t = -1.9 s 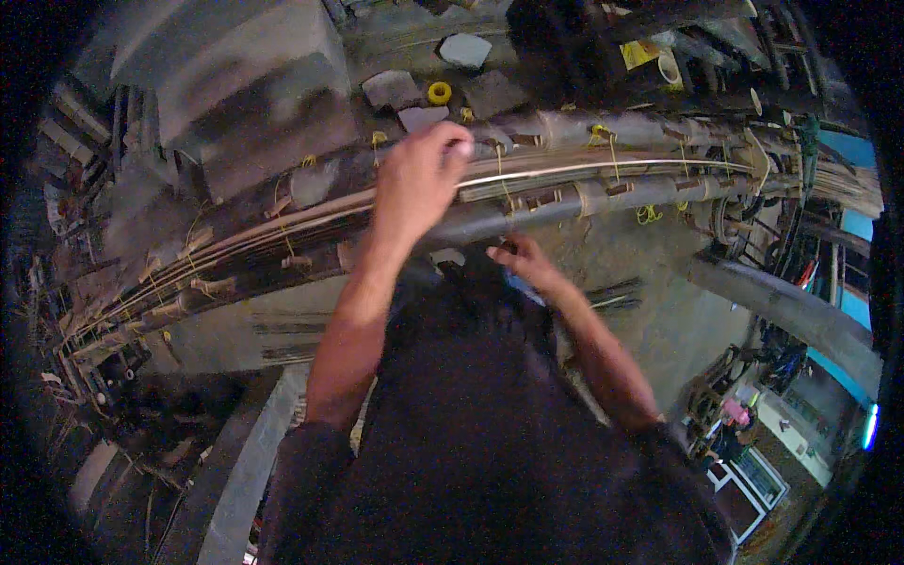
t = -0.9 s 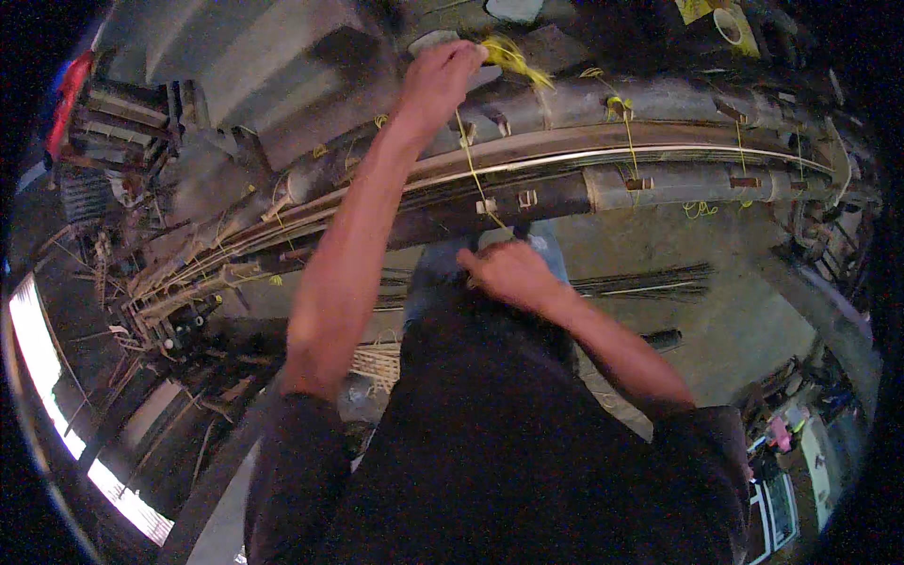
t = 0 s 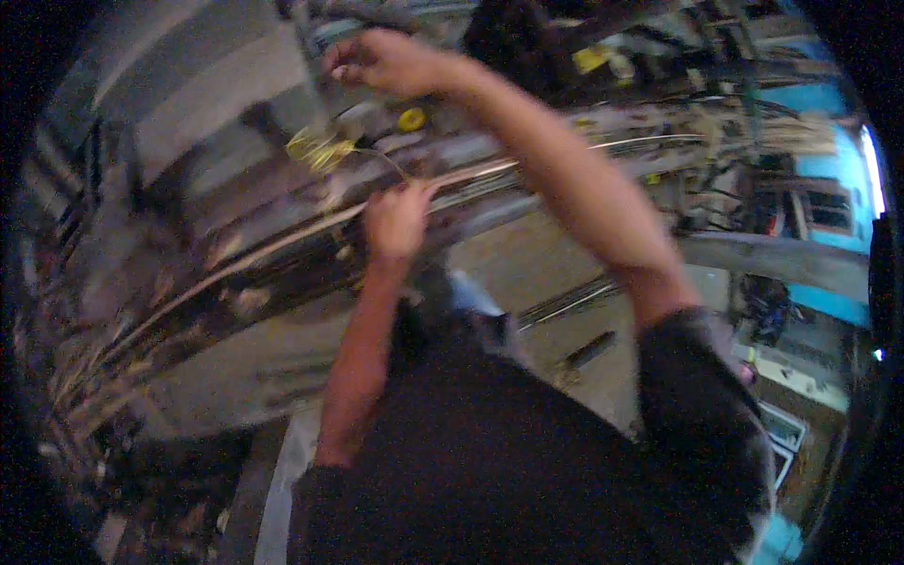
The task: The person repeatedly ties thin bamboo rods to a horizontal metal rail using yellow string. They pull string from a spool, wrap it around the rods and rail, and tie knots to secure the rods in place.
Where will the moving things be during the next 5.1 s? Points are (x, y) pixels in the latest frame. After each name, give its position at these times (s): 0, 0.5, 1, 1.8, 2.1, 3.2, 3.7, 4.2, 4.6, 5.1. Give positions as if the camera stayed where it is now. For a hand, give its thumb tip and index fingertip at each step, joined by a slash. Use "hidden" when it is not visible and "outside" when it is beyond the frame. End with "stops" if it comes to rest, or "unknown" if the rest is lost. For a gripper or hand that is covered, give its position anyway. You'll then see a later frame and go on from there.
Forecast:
yellow string bundle: (319, 150) (353, 110) (378, 79) (428, 110) hidden hidden hidden hidden hidden hidden
yellow string bundle: hidden hidden hidden hidden hidden (299, 123) (279, 125) (279, 125) (288, 154) (299, 183)
yellow string bundle: hidden hidden hidden hidden hidden hidden (289, 331) (289, 331) (289, 331) (245, 307)
left hand: (425, 193)/(416, 190) (427, 195)/(416, 195) (436, 190)/(431, 190) (399, 113)/(398, 132) (330, 125)/(323, 132) (325, 175)/(326, 196) (206, 222)/(208, 220) (130, 270)/(139, 265) (216, 286)/(217, 270) (226, 291)/(225, 275)
right hand: (338, 110)/(332, 101) (377, 122)/(386, 126) (403, 68)/(395, 73) (430, 318)/(418, 305) (424, 468)/(379, 449) (330, 323)/(316, 312) (405, 369)/(401, 341) (296, 277)/(294, 280) (240, 337)/(243, 324) (194, 324)/(198, 308)

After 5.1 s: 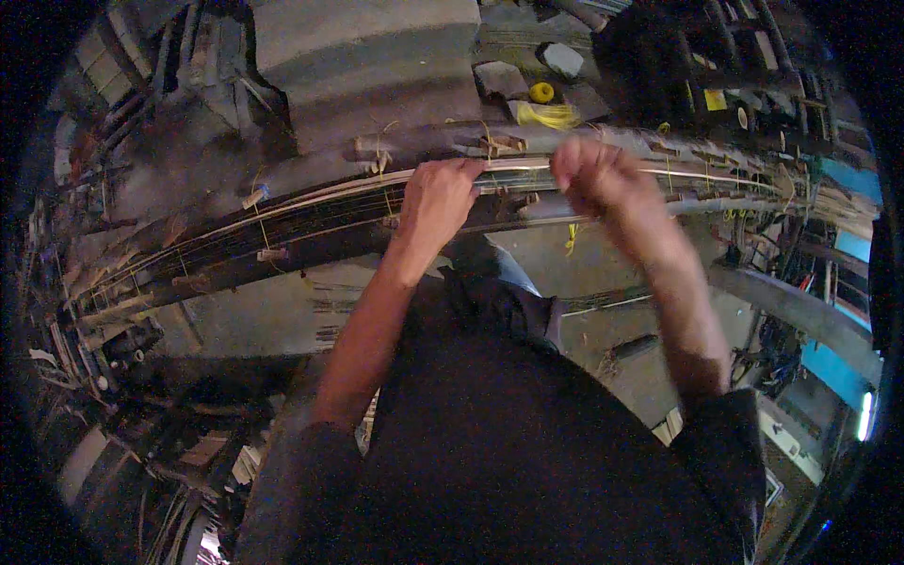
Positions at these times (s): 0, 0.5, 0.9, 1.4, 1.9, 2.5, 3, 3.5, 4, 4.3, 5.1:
yellow string bundle: (444, 214) (404, 169) (366, 128) (388, 132) (469, 93) hidden hidden hidden (471, 119) (471, 119) hidden
yellow string bundle: hidden hidden hidden hidden hidden hidden hidden (268, 154) (367, 173) (412, 92) hidden
left hand: (471, 185)/(476, 167) (478, 178)/(480, 161) (482, 172)/(469, 169) (485, 166)/(480, 168) (456, 81)/(447, 94) (296, 78)/(292, 74) (383, 193)/(381, 180) (392, 187)/(381, 175) (378, 182)/(377, 188) (380, 87)/(373, 114) (226, 188)/(230, 166)
right hand: (542, 202)/(523, 187) (530, 205)/(527, 185) (424, 98)/(426, 92) (454, 275)/(460, 275) (571, 195)/(566, 171) (412, 298)/(415, 286) (336, 188)/(361, 141) (284, 104)/(302, 93) (356, 293)/(362, 291) (359, 329)/(346, 318) (294, 295)/(300, 286)

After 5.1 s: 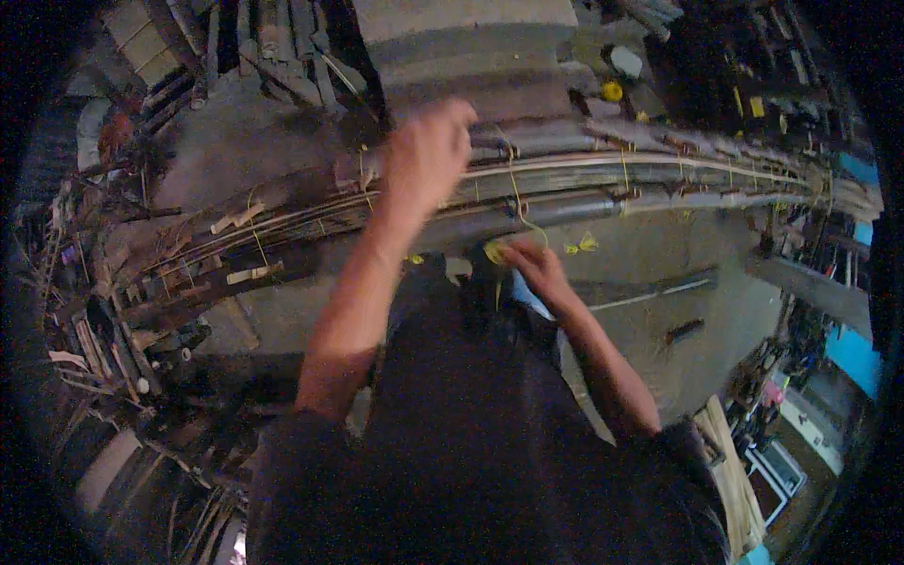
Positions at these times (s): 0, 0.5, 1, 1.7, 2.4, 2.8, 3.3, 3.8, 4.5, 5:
yellow string bundle: (496, 253) (393, 151) (509, 44) hidden hidden hidden hidden hidden hidden hidden
yellow string bundle: hidden hidden hidden (459, 255) (339, 154) (375, 79) (376, 125) stops
yellow string bundle: hidden hidden hidden hidden hidden hidden (189, 333) (199, 169) (198, 136) (146, 243)
left hand: (453, 132)/(459, 109) (505, 170)/(496, 160) (518, 98)/(505, 124) (368, 178)/(365, 157) (366, 206)/(360, 204) (357, 105)/(356, 116) (264, 238)/(267, 223) (266, 231)/(258, 215) (268, 131)/(266, 146) (200, 266)/(203, 260)
right hand: (515, 254)/(511, 247) (470, 61)/(481, 76) (464, 284)/(468, 282) (402, 275)/(402, 271) (354, 296)/(361, 287) (361, 313)/(348, 290) (238, 292)/(238, 284) (248, 152)/(260, 157) (287, 339)/(275, 314) (165, 306)/(162, 300)

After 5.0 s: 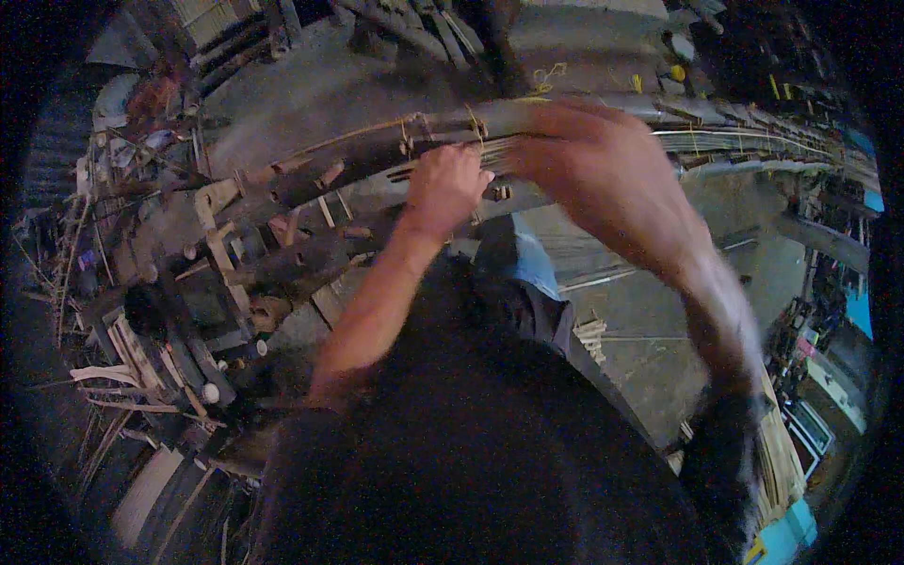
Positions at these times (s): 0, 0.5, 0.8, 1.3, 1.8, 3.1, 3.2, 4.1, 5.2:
thin bamboo rod: hidden hidden hidden hidden hidden hidden hidden (643, 274) (819, 273)
yellow string bundle: hidden (378, 165) (499, 44) hidden hidden hidden hidden hidden hidden
yellow string bundle: hidden (478, 55) (409, 250) hidden hidden hidden hidden hidden hidden
yellow string bundle: hidden hidden hidden (452, 232) (321, 128) hidden hidden hidden hidden
left hand: (485, 160)/(477, 157) (464, 162)/(459, 162) (480, 79)/(473, 92) (426, 73)/(414, 66) (417, 161)/(412, 163) (468, 51)/(448, 41) (500, 44)/(484, 36) (718, 190)/(728, 170) (697, 285)/(691, 272)
right hand: (531, 181)/(511, 173) (469, 154)/(467, 159) (451, 284)/(459, 279) (439, 275)/(431, 255) (378, 94)/(406, 93) (649, 322)/(667, 295) (654, 294)/(674, 267) (624, 283)/(621, 286) (815, 263)/(816, 258)

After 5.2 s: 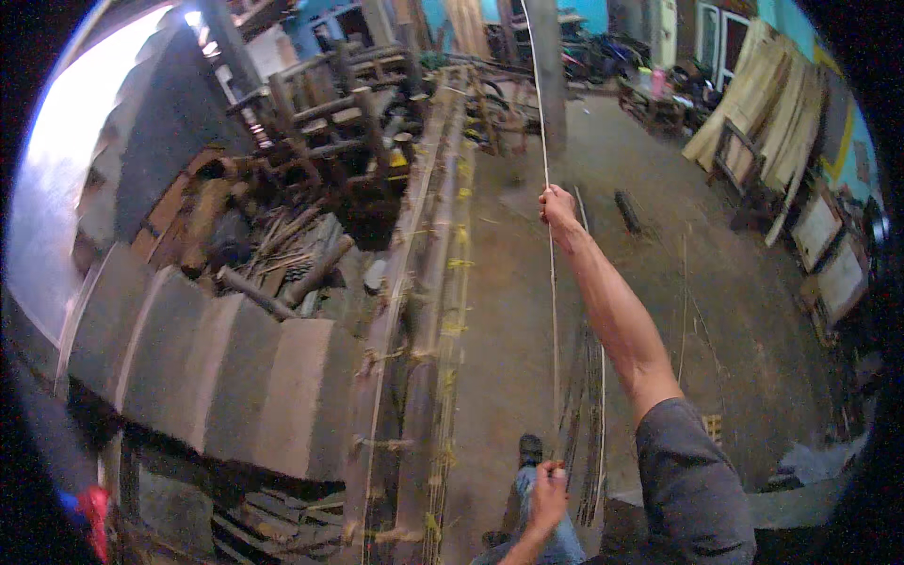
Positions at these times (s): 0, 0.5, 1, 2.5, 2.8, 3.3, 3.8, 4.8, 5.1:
thin bamboo rod: (548, 212) (428, 332) (387, 293) (439, 123) (437, 133) (442, 137) (440, 111) (438, 122) (440, 120)
left hand: (562, 471)/(552, 462) outside/(417, 553) outside (444, 120)/(440, 122) (438, 139)/(436, 142) (478, 53)/(470, 52) (444, 109)/(446, 119) (442, 120)/(440, 125) (449, 121)/(446, 123)
right hand: (545, 190)/(539, 186) (445, 284)/(445, 278) (544, 444)/(549, 438) (562, 214)/(565, 221) (454, 111)/(449, 113) (453, 83)/(443, 87) (442, 66)/(446, 71) (485, 122)/(481, 127) (476, 132)/(474, 141)

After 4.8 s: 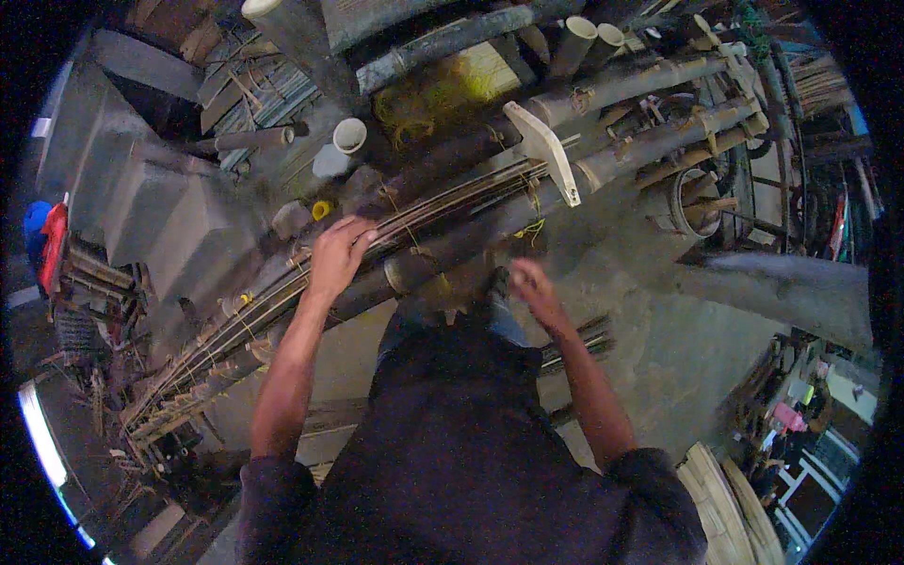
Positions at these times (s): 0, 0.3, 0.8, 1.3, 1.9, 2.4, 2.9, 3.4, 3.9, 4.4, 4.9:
thin bamboo rod: (318, 264) (314, 274) (301, 280) (298, 277) (298, 277) (298, 277) (298, 277) (298, 277) (298, 277) (237, 340) (252, 328)
yellow string bundle: hidden hidden (303, 189) (377, 153) hidden hidden hidden hidden hidden hidden hidden
yellow string bundle: (531, 229) hidden hidden hidden hidden (413, 91) (452, 78) hidden hidden hidden hidden
yellow string bundle: hidden hidden hidden hidden hidden hidden (464, 315) (353, 343) (195, 376) hidden hidden
yellow string bundle: hidden hidden hidden hidden hidden hidden hidden hidden hidden (345, 370) (263, 250)
left hand: (373, 233)/(371, 228) (397, 239)/(393, 232) (418, 233)/(414, 225) (369, 185)/(385, 187) (452, 143)/(441, 142) (514, 174)/(505, 174) (494, 99)/(498, 119) (408, 153)/(414, 155) (198, 480)/(209, 481) (284, 296)/(280, 280) (320, 276)/(317, 276)
right hand: (511, 280)/(514, 261) (432, 297)/(430, 287) (324, 155)/(335, 154) (397, 332)/(410, 325) (547, 289)/(546, 272) (439, 101)/(434, 91) (505, 287)/(495, 274) (546, 172)/(546, 159) (485, 364)/(487, 358) (337, 349)/(342, 348) (255, 224)/(262, 218)

